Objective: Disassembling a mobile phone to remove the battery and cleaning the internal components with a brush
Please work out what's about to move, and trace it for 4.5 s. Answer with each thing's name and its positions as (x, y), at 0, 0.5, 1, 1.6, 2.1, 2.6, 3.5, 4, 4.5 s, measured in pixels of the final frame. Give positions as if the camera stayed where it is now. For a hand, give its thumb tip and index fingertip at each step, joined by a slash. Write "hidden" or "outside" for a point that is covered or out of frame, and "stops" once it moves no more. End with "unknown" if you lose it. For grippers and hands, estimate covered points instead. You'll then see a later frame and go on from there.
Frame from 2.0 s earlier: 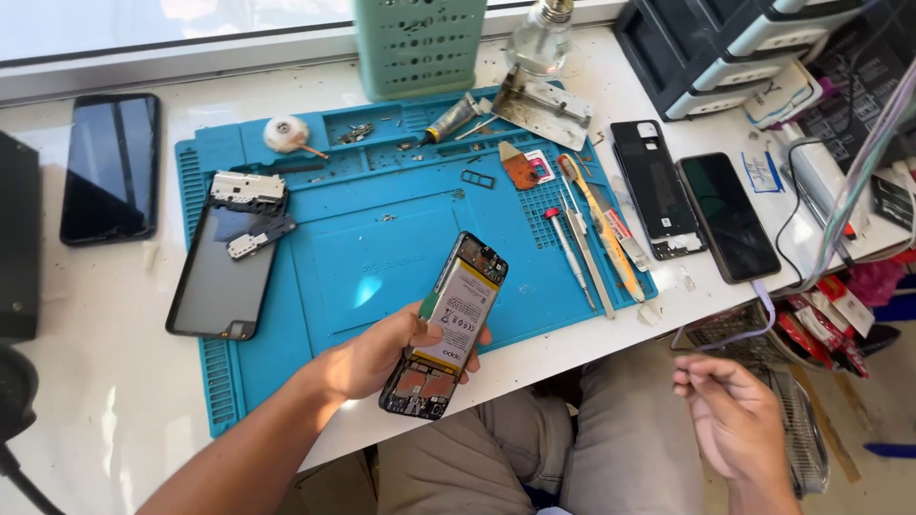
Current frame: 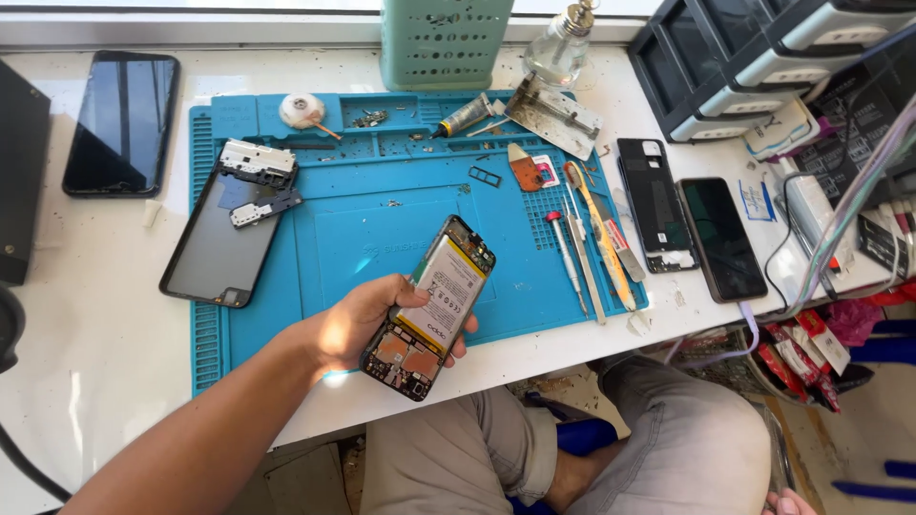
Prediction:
opened phone chassis with exposed circuit boards: (429, 308) (430, 304) (425, 291) (420, 292) (428, 293) (427, 295) (438, 273) (431, 274) (432, 284)
silver phone battery with yellow edges: (439, 295) (440, 291) (439, 278) (431, 281) (439, 281) (438, 281) (446, 265) (441, 254) (438, 268)
left hand: (427, 296)/(474, 290) (427, 282)/(481, 292) (414, 277)/(474, 279) (407, 282)/(466, 282) (419, 280)/(472, 281) (417, 278)/(472, 284) (429, 274)/(473, 258) (429, 293)/(441, 313) (418, 310)/(449, 293)

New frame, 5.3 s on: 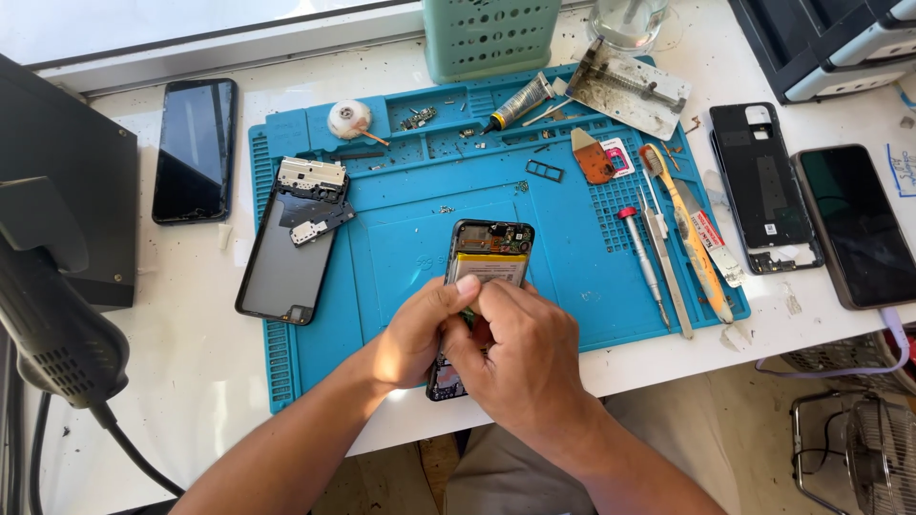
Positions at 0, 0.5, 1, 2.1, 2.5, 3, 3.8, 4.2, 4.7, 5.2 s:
opened phone chassis with exposed circuit boards: (479, 309) (473, 309) (460, 327) (457, 332) (452, 324) (447, 305) (427, 301) (425, 301) (428, 293) (374, 271)
silver phone battery with yellow edges: (487, 286) (473, 284) (462, 301) (472, 330) (490, 323) (507, 295) (505, 295) (509, 316) (688, 340) (532, 395)
left hand: (479, 283)/(480, 342) (464, 268)/(504, 313) (474, 286)/(499, 267) (469, 295)/(485, 317) (452, 285)/(491, 300) (426, 260)/(437, 266) (426, 234)/(446, 263) (412, 234)/(488, 252) (407, 239)/(494, 245) (325, 223)/(434, 207)
right hand: (459, 313)/(477, 328) (448, 308)/(489, 344) (459, 316)/(476, 355) (484, 327)/(500, 365) (510, 333)/(500, 356) (552, 287)/(560, 286) (523, 292)/(512, 282) (533, 325)/(520, 304) (706, 357)/(716, 292) (559, 425)/(582, 318)

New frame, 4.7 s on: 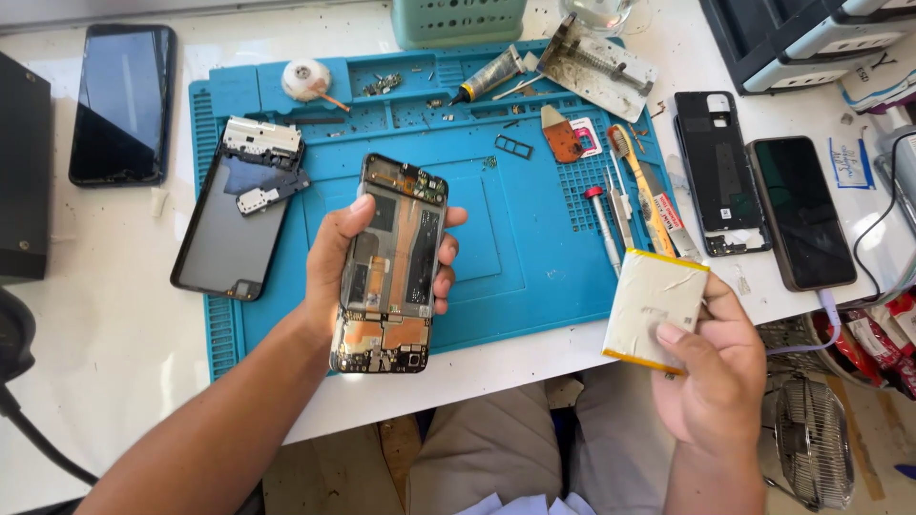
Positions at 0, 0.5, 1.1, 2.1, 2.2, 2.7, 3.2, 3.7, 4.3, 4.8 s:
opened phone chassis with exposed circuit boards: (391, 265) (331, 237) (352, 245) (376, 250) (374, 251) (386, 260) (399, 302) (402, 331) (447, 217) (408, 233)
silver phone battery with yellow edges: (655, 312) (512, 359) (647, 351) (738, 312) (736, 309) (735, 301) stops
left hand: (368, 205)/(462, 216) (274, 180)/(398, 170) (304, 188)/(419, 182) (336, 198)/(444, 193) (334, 198)/(440, 194) (357, 206)/(456, 211) (395, 221)/(488, 277) (391, 228)/(477, 329) (433, 241)/(440, 268) (400, 253)/(439, 213)
right hand: (668, 332)/(679, 269) (526, 401)/(549, 295) (669, 377)/(671, 317) (716, 350)/(789, 314) (715, 350)/(788, 312) (737, 360)/(778, 333) (526, 313)/(522, 266) (453, 290)/(456, 249) (474, 265)/(518, 229) (436, 286)/(463, 247)

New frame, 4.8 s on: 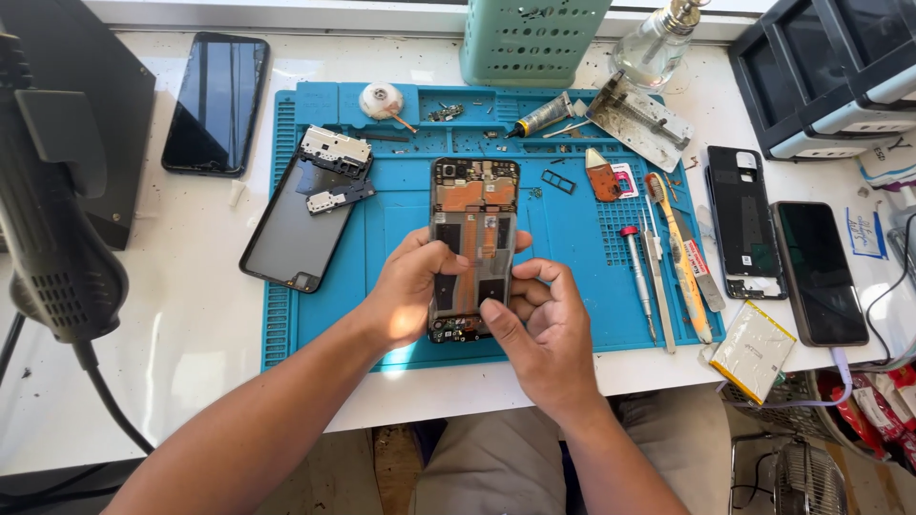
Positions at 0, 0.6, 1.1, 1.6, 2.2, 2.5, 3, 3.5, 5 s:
opened phone chassis with exposed circuit boards: (472, 250) (481, 258) (490, 274) (490, 279) (484, 274) (507, 283) (493, 218) (488, 237) (497, 248)
left hand: (471, 267)/(508, 236) (488, 261)/(499, 237) (501, 270)/(501, 254) (501, 270)/(513, 255) (503, 268)/(511, 256) (538, 296)/(540, 289) (520, 212)/(531, 209) (483, 243)/(487, 245) (514, 245)/(530, 258)
right hand: (489, 303)/(515, 270) (515, 301)/(530, 288) (525, 312)/(537, 306) (523, 311)/(535, 309) (526, 297)/(532, 309) (543, 298)/(544, 311) (562, 159)/(553, 141) (568, 170)/(532, 175) (560, 197)/(545, 145)

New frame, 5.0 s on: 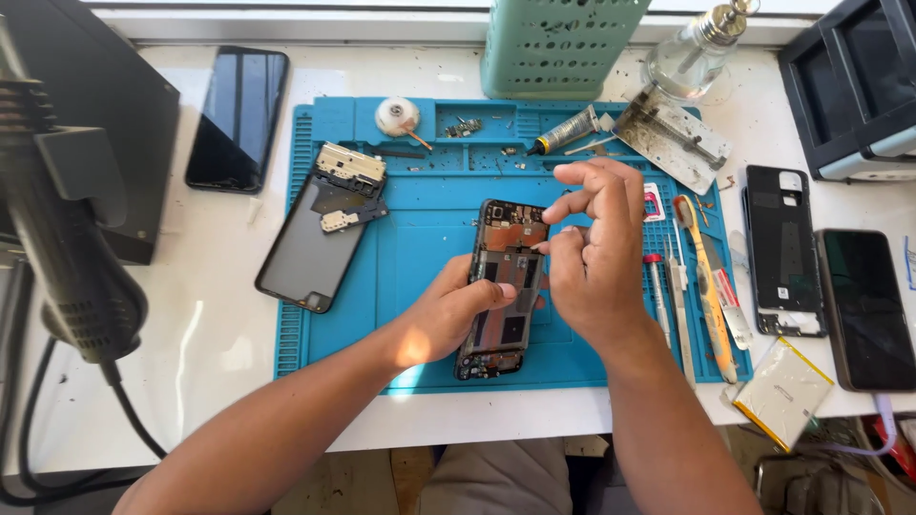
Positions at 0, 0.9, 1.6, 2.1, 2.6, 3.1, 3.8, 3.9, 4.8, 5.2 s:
left hand: (521, 287)/(536, 301) (525, 286)/(539, 304) (526, 278)/(538, 294) (527, 276)/(541, 287) (543, 277)/(541, 305) (545, 281)/(538, 316) (549, 293)/(539, 329) (548, 287)/(544, 316) (525, 233)/(523, 277) (533, 241)/(531, 283)
right hand: (575, 232)/(561, 179) (572, 236)/(581, 172) (572, 223)/(571, 191) (563, 226)/(551, 204) (567, 222)/(559, 197) (560, 225)/(554, 197) (559, 229)/(554, 195) (558, 230)/(553, 196) (543, 235)/(544, 207) (539, 237)/(541, 208)

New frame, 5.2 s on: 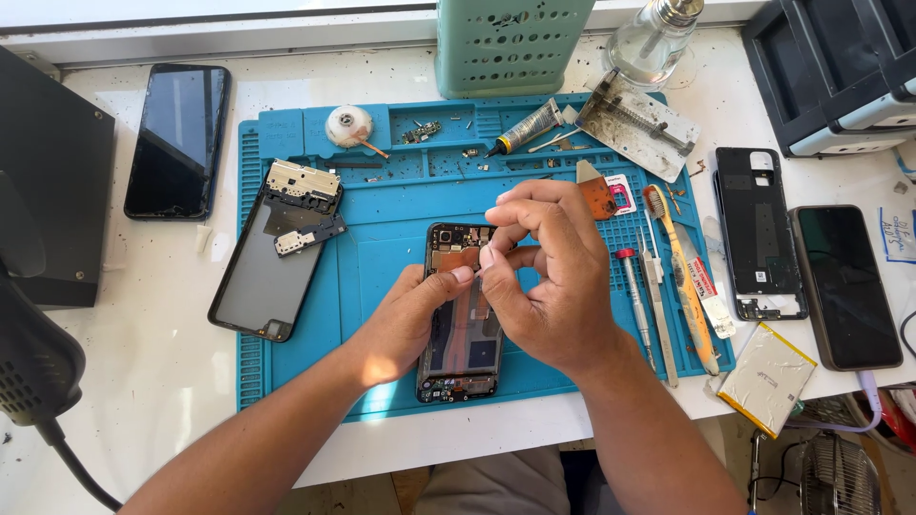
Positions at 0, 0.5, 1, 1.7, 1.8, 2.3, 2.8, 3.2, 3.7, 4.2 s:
opened phone chassis with exposed circuit boards: (461, 312) (463, 310) (456, 302) (452, 296) (449, 296) (451, 305) (459, 303) (461, 302) (462, 308) (462, 312)
yellow-orange toothbrush: (681, 279) (681, 279) (681, 279) (681, 279) (681, 279) (681, 279) (680, 274) (692, 267) (772, 82) (760, 54)
left hand: (485, 253)/(488, 298) (469, 271)/(487, 275) (454, 257)/(488, 253) (453, 252)/(477, 256) (451, 251)/(475, 255) (467, 249)/(474, 259) (453, 283)/(498, 253) (448, 288)/(499, 259) (452, 292)/(499, 276) (452, 297)/(502, 276)
right hand: (490, 250)/(488, 220) (503, 220)/(519, 198) (466, 259)/(506, 192) (460, 247)/(473, 210) (460, 248)/(470, 210) (518, 222)/(519, 213) (682, 308)/(699, 293) (697, 303)/(705, 302) (771, 116)/(794, 92) (760, 84)/(763, 34)

